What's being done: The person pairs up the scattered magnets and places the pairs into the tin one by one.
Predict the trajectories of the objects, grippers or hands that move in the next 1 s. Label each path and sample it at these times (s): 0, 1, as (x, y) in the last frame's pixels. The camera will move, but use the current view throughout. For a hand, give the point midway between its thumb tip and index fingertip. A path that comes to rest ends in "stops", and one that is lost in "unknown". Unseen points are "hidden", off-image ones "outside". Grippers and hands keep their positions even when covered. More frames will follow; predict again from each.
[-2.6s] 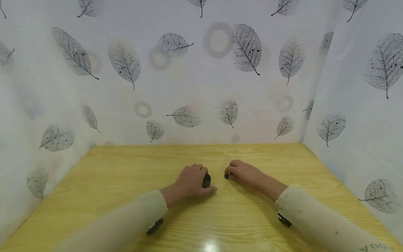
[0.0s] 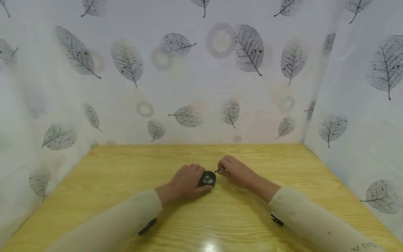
right hand: (219, 172) (211, 176)

